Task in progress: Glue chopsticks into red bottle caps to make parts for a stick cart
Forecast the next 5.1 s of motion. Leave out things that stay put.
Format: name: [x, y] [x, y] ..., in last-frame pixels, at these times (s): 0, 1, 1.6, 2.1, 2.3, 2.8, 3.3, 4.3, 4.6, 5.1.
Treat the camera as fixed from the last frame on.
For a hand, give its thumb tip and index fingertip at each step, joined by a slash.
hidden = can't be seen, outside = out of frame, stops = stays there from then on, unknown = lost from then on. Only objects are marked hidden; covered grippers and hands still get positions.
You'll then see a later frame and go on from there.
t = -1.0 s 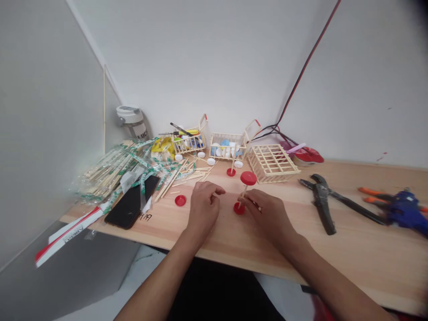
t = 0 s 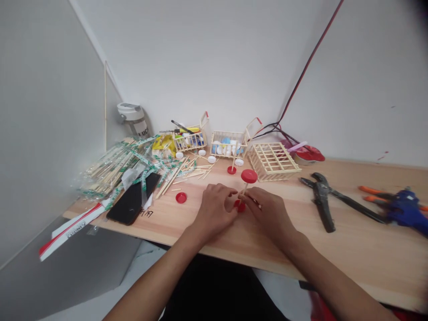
chopstick axle with red bottle cap wheels: [245, 190] [246, 185] [248, 171] [251, 172] [252, 173] stops
left hand: [234, 206]/[238, 197] [244, 204]/[236, 203] [246, 190]/[240, 188] [247, 191]/[242, 188] [248, 192]/[241, 188] [248, 190]/[244, 187] stops
right hand: [243, 195]/[246, 205] [245, 191]/[249, 202] [247, 176]/[254, 186] stops

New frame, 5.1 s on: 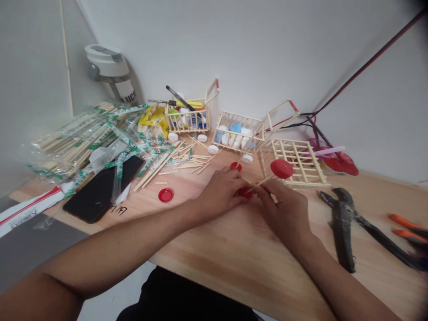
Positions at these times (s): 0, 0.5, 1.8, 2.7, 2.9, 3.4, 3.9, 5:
left hand: [249, 200]/[247, 195] [250, 201]/[246, 193] [251, 200]/[247, 188] [262, 183]/[265, 183] stops
right hand: [256, 187]/[258, 196] [256, 186]/[258, 197] [255, 187]/[259, 196] [256, 186]/[258, 195] [256, 186]/[257, 194] [255, 189]/[253, 188] [256, 187]/[252, 188] [256, 188]/[254, 192]

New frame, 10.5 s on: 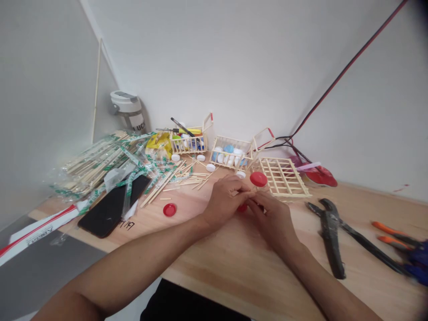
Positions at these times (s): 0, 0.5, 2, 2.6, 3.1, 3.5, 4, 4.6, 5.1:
left hand: [257, 193]/[254, 199] [257, 192]/[254, 199] [257, 192]/[255, 199] [257, 193]/[254, 199] [257, 193]/[254, 198] [257, 192]/[254, 198] [258, 192]/[255, 197] [256, 192]/[253, 198] [230, 174]/[231, 183]

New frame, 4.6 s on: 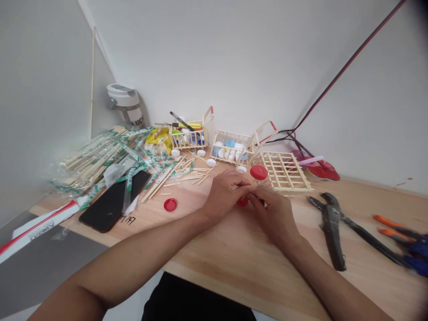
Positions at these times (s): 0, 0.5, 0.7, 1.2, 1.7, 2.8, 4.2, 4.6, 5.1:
left hand: [257, 186]/[255, 192] [231, 169]/[232, 178] [229, 190]/[237, 189] [246, 209]/[244, 201] [246, 206]/[240, 204] [245, 195]/[233, 188] [210, 142]/[215, 171] stops

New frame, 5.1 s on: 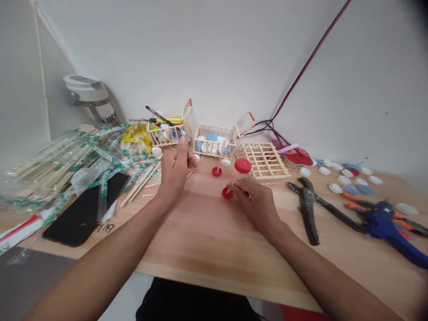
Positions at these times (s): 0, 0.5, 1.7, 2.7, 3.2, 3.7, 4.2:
left hand: [185, 137]/[196, 166] [186, 138]/[196, 167] [187, 139]/[197, 168] [186, 140]/[197, 169] [188, 141]/[197, 170] [193, 143]/[200, 171] [194, 144]/[200, 171]

